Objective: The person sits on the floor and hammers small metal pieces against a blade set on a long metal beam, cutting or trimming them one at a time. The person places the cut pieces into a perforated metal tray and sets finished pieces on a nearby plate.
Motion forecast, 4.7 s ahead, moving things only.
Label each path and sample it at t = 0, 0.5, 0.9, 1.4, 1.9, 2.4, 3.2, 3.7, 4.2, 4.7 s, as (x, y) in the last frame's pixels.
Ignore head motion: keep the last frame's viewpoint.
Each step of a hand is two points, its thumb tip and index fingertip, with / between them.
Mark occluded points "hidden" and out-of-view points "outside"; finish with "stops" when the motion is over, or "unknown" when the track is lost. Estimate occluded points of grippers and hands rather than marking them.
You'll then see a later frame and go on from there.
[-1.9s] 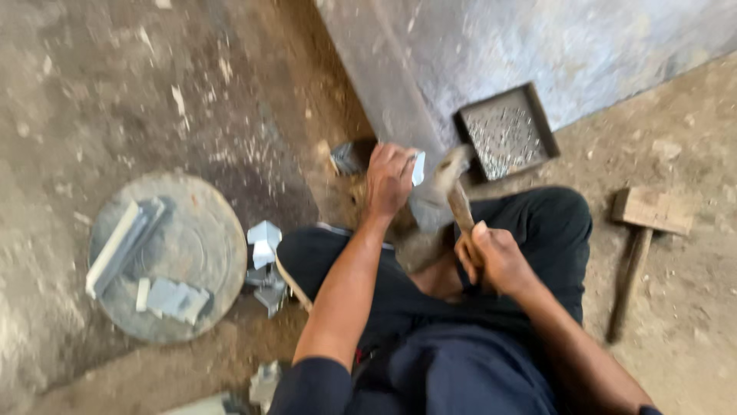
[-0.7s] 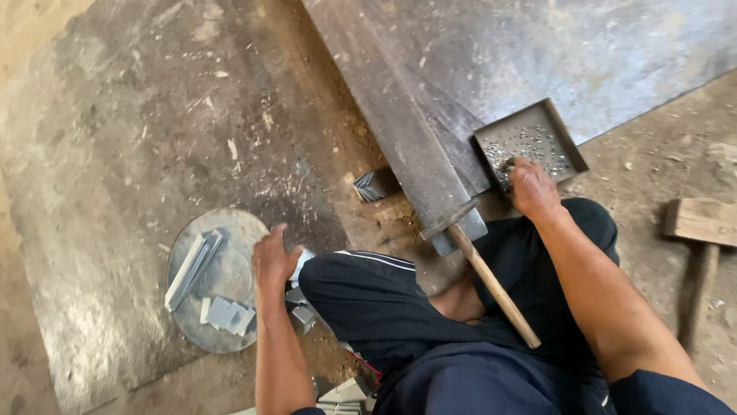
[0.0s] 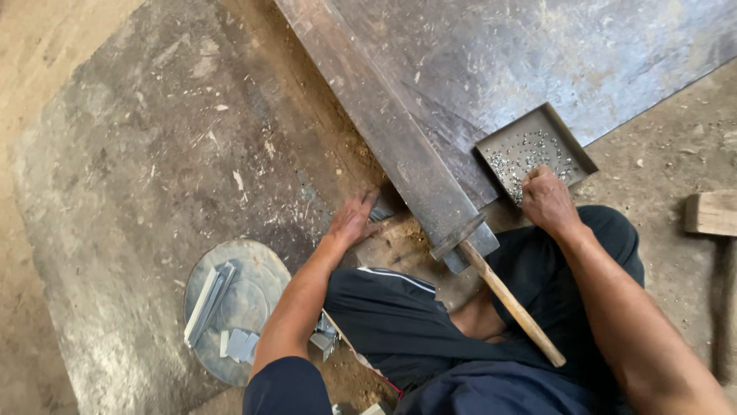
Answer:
metal hammer with wooden handle: (499, 288) (499, 288) (499, 288) (499, 288) (499, 288) (505, 257) (488, 270) (506, 260) (511, 294) (511, 294)
small bent sheet-metal bracket: hidden (356, 216) (401, 204) (437, 199) (440, 207) (442, 208) (442, 213) (440, 214) (424, 208) (437, 213)
left hand: (381, 227)/(379, 184) (372, 232)/(353, 181) (395, 201)/(392, 191) (430, 196)/(422, 188) (435, 202)/(432, 196) (437, 203)/(431, 198) (435, 205)/(431, 202) (432, 207)/(429, 205) (421, 210)/(422, 194) (434, 211)/(427, 201)
right hand: (522, 178)/(526, 183) (516, 180)/(530, 181) (527, 172)/(538, 177) (470, 217)/(468, 215) (495, 242)/(500, 232) (510, 265)/(527, 288) (507, 271)/(500, 306) (511, 265)/(518, 294) (531, 195)/(531, 184) (519, 198)/(524, 190)

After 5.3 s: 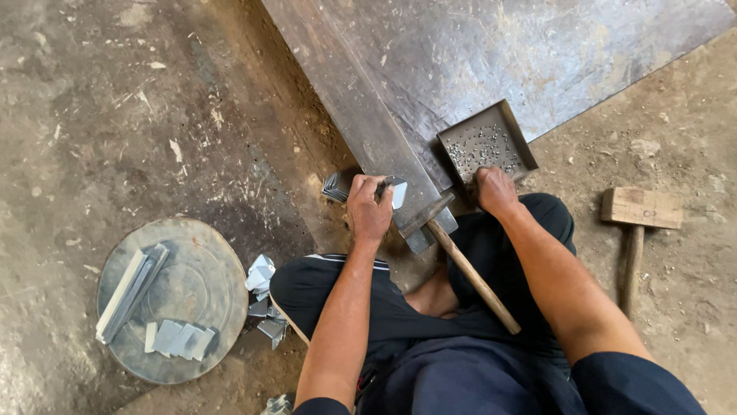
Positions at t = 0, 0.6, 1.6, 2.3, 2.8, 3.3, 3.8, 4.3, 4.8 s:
metal hammer with wooden handle: (463, 264) (463, 264) (463, 264) (467, 264) (453, 240) (448, 240) (451, 238) (458, 264) (458, 264)
small bent sheet-metal bracket: (395, 191) (397, 188) (389, 184) (398, 187) (399, 188) (399, 187) (398, 192) (358, 183) (265, 266)
left hand: (391, 188)/(385, 178) (395, 185)/(389, 174) (385, 183)/(384, 171) (395, 183)/(393, 171) (397, 183)/(396, 172) (396, 187)/(395, 177) (396, 185)/(394, 180) (346, 182)/(347, 163) (272, 246)/(250, 222)
right hand: (474, 177)/(473, 174) (485, 154)/(494, 163) (417, 200)/(416, 202) (455, 275)/(472, 276) (454, 248)/(472, 268) (452, 247)/(457, 272) (450, 255)/(457, 270) (463, 236)/(472, 235) (470, 181)/(463, 179)

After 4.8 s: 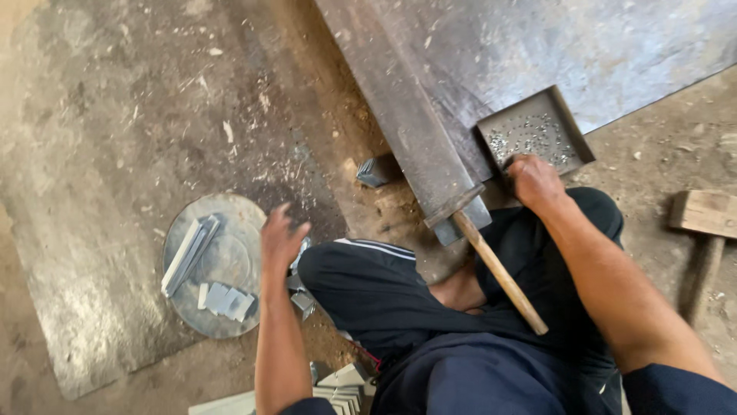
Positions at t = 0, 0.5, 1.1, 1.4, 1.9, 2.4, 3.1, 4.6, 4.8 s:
metal hammer with wooden handle: (489, 258) (489, 258) (489, 258) (489, 258) (489, 258) (492, 254) (484, 228) (494, 261) (494, 261)
small bent sheet-metal bracket: hidden hidden (346, 186) (385, 155) (423, 168) (430, 174) (429, 176) (412, 168) (419, 174)
left hand: (308, 225)/(289, 201) (377, 179)/(352, 137) (340, 172)/(337, 166) (378, 149)/(373, 141) (417, 163)/(411, 158) (424, 167)/(418, 160) (426, 169)/(423, 164) (414, 168)/(410, 150) (418, 174)/(422, 161)
right hand: (513, 171)/(507, 168) (516, 157)/(532, 168) (527, 154)/(527, 149) (528, 158)/(526, 154) (445, 188)/(442, 184) (476, 258)/(494, 248) (478, 232)/(493, 251) (518, 200)/(517, 198) (528, 172)/(525, 168)

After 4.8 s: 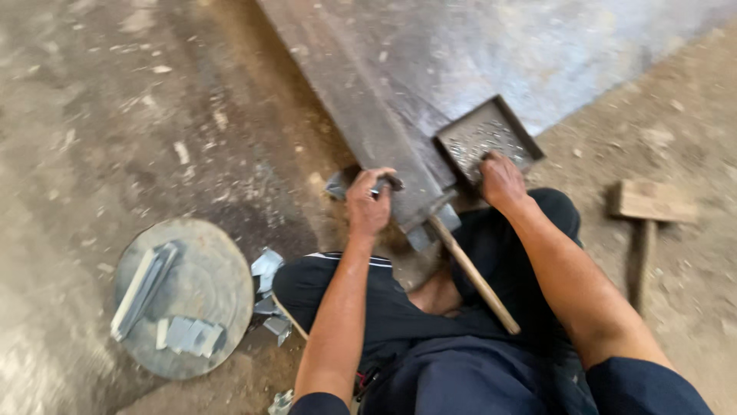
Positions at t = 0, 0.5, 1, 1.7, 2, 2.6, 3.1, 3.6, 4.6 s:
metal hammer with wooden handle: (464, 262) (464, 262) (464, 262) (467, 259) (457, 233) (449, 230) (480, 264) (468, 258) (462, 263)
small bent sheet-metal bracket: (386, 184) (394, 186) (394, 180) (401, 184) (402, 184) (400, 183) (401, 187) (394, 179) (264, 264)
left hand: (385, 184)/(388, 171) (394, 181)/(385, 172) (390, 175)/(387, 167) (399, 179)/(399, 171) (400, 181)/(399, 172) (399, 182)/(397, 174) (400, 183)/(398, 177) (390, 172)/(388, 166) (346, 175)/(316, 133)
right hand: (484, 177)/(482, 172) (473, 168)/(474, 168) (423, 194)/(421, 188) (454, 269)/(474, 266) (465, 241)/(475, 265) (451, 240)/(469, 258) (480, 268)/(463, 270) (464, 249)/(477, 275) (472, 173)/(475, 173)

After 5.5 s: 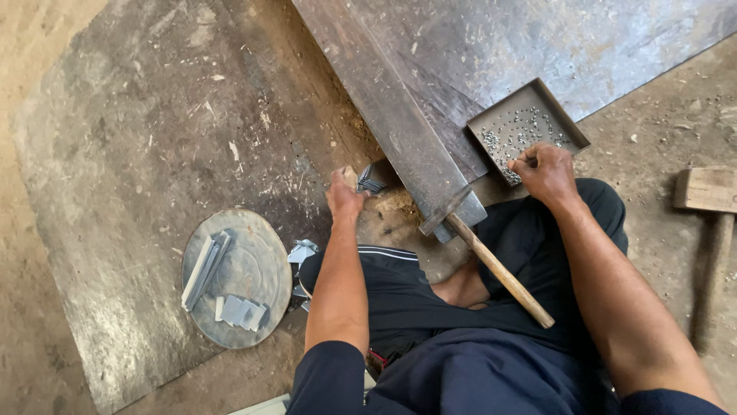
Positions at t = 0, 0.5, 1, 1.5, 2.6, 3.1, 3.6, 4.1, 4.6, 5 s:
metal hammer with wooden handle: (489, 259) (489, 259) (489, 259) (489, 259) (475, 221) (466, 227) (493, 249) stops
small bent sheet-metal bracket: (359, 188) (345, 188) (410, 172) (423, 175) (426, 178) (428, 177) (424, 169) (415, 175) (425, 171) (423, 170)
left hand: (372, 189)/(344, 165) (333, 184)/(326, 168) (406, 162)/(398, 159) (418, 167)/(413, 160) (426, 167)/(423, 159) (426, 167)/(422, 163) (419, 164)/(416, 150) (421, 166)/(418, 163) (427, 166)/(424, 159) (421, 166)/(418, 157)
right hand: (508, 160)/(520, 160) (516, 158)/(514, 152) (451, 187)/(448, 183) (457, 206)/(467, 195) (481, 226)/(493, 239) (486, 242)/(482, 253) (499, 238)/(502, 272) (523, 161)/(516, 152) (524, 141)/(529, 151) (493, 170)/(491, 163)

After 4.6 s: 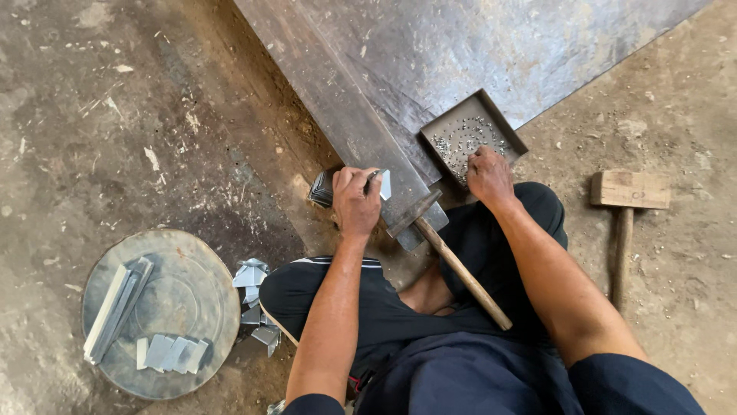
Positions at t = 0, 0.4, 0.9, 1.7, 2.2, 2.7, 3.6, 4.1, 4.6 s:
metal hammer with wooden handle: (454, 263) (454, 263) (454, 263) (447, 235) (442, 231) (448, 238) (445, 256) stops
small bent sheet-metal bracket: (381, 183) (379, 181) (382, 182) (392, 185) (392, 182) (392, 184) (244, 267) stops
left hand: (380, 177)/(377, 171) (374, 177)/(371, 169) (376, 178)/(377, 169) (388, 178)/(388, 170) (390, 180)/(388, 172) (388, 181)/(387, 174) (237, 255)/(218, 240) (319, 198)/(285, 154) (304, 195)/(293, 171)
right hand: (466, 153)/(470, 162) (443, 181)/(441, 174) (407, 199)/(414, 186) (450, 242)/(466, 263) (449, 238)/(456, 265) (447, 255)/(445, 262) (455, 173)/(448, 172) (455, 157)/(461, 158) (455, 158)/(455, 156)

